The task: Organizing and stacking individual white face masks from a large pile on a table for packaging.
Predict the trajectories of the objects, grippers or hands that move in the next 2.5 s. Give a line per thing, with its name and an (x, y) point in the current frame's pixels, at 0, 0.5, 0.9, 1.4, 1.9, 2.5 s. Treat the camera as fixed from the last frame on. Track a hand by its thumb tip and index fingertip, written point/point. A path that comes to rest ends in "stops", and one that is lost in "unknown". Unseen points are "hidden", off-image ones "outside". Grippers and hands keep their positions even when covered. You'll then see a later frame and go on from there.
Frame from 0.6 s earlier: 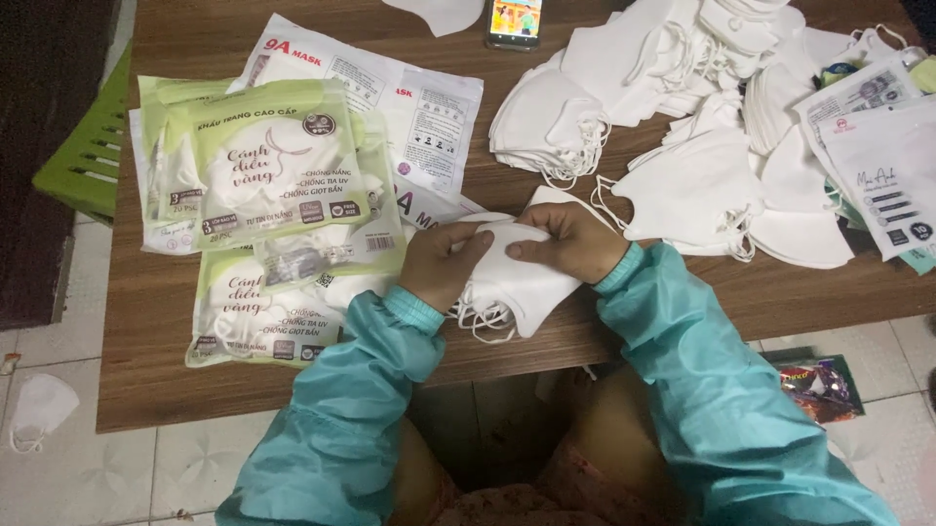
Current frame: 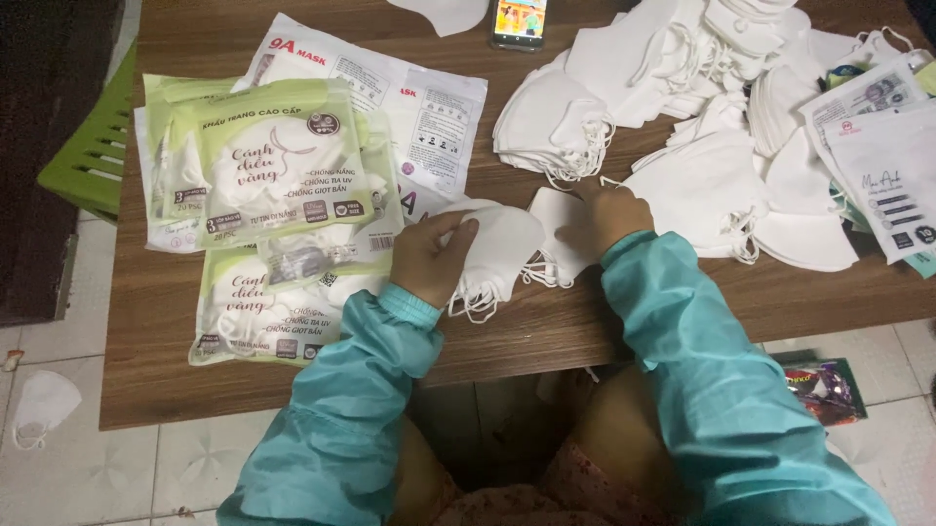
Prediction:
stack of white face masks: (491, 251) (488, 249) (493, 241) (480, 247) (492, 273) (502, 276)
single white face mask: (563, 229) (571, 218) (592, 189) (593, 193) (525, 268) (522, 273)
left hand: (465, 223)/(472, 218) (464, 220)/(470, 215) (453, 214)/(456, 207) (458, 218)/(462, 211) (474, 222)/(475, 219) (485, 232)/(484, 228)
right hand: (566, 236)/(577, 191) (593, 190)/(593, 177) (627, 156)/(632, 149) (647, 143)/(652, 138) (527, 234)/(525, 224) (522, 237)/(520, 231)

